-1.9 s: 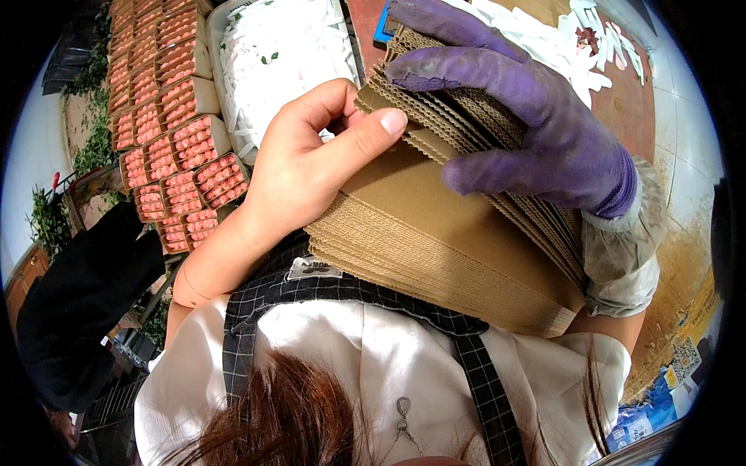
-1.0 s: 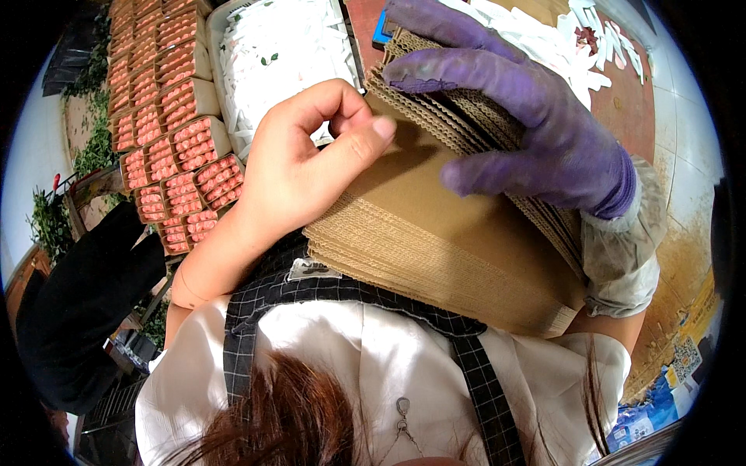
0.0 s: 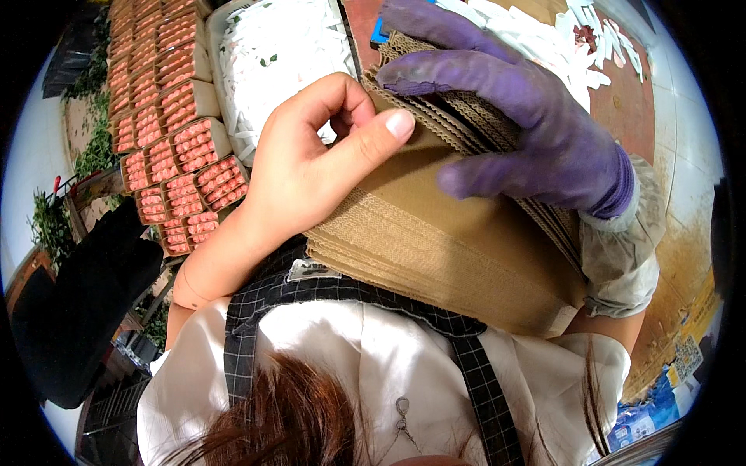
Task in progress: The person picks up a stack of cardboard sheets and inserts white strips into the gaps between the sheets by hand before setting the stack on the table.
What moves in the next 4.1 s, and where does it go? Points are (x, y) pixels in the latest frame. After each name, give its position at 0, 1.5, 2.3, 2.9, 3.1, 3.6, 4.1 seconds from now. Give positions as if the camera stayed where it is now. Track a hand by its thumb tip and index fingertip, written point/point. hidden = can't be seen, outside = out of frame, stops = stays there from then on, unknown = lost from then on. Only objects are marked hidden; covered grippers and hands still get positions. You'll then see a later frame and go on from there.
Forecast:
stack of brown cardboard sheets: (449, 204) (450, 207) (460, 203) (460, 183) (459, 179) (456, 176) (454, 175)
left hand: (403, 124)/(361, 137) (420, 105)/(362, 125) (421, 144)/(408, 109) (444, 107)/(397, 113) (442, 111)/(394, 116) (441, 117)/(390, 121) (412, 110)/(358, 85)
right hand: (444, 188)/(387, 78) (444, 197)/(390, 65) (463, 159)/(377, 32) (458, 156)/(375, 27) (461, 164)/(376, 27) (465, 167)/(377, 24) (458, 149)/(376, 17)

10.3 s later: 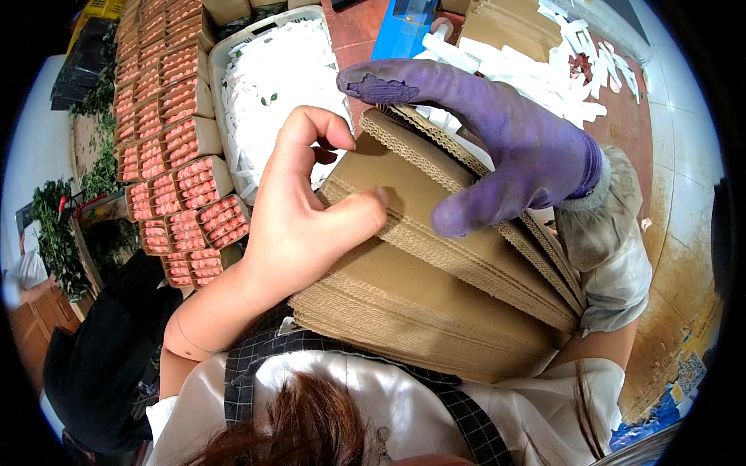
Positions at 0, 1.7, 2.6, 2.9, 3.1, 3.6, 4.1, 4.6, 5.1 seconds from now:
left hand: (374, 184)/(341, 145) (398, 164)/(364, 171) (387, 175)/(359, 170) (373, 172)/(354, 162) (399, 148)/(363, 168) (404, 160)/(381, 184) (395, 157)/(390, 160) (398, 162)/(362, 178) (390, 165)/(359, 151)
right hand: (453, 249)/(366, 90) (448, 235)/(367, 87) (447, 231)/(367, 89) (446, 236)/(366, 83) (442, 240)/(360, 93) (431, 243)/(359, 101) (436, 226)/(365, 101) (442, 237)/(371, 94) (448, 239)/(373, 99)

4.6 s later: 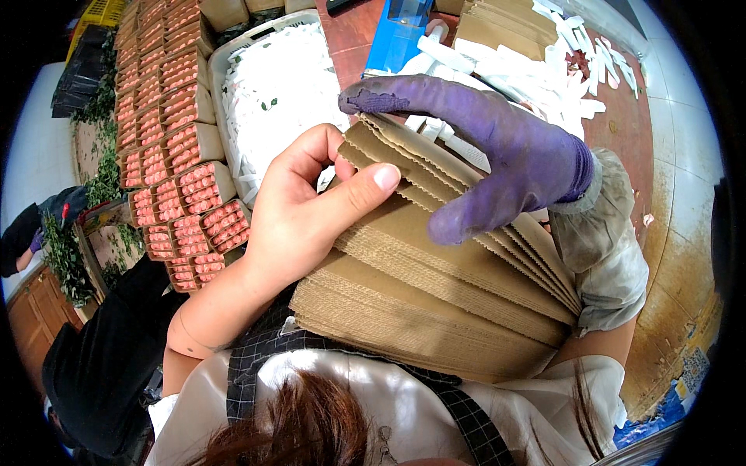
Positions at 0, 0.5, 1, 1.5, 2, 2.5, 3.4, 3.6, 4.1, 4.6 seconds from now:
stack of brown cardboard sheets: (431, 259) (437, 261) (437, 281) (509, 283) (540, 283) (588, 240) (618, 145) (656, 184) (648, 189) (648, 189)
left hand: (396, 167)/(361, 182) (388, 169)/(358, 156) (317, 176)/(312, 141) (347, 205)/(355, 125) (397, 210)/(422, 137) (488, 199)/(507, 78) (583, 141)/(571, 129) (598, 120)/(597, 137) (562, 167)/(556, 177) (582, 245)/(557, 232)
right hand: (440, 240)/(369, 100) (445, 242)/(370, 105) (446, 278)/(390, 153) (476, 350)/(507, 263) (487, 372)/(530, 372) (524, 279)/(539, 249) (626, 198)/(625, 193) (602, 147)/(613, 136) (545, 266)/(562, 248) (564, 248)/(571, 228)

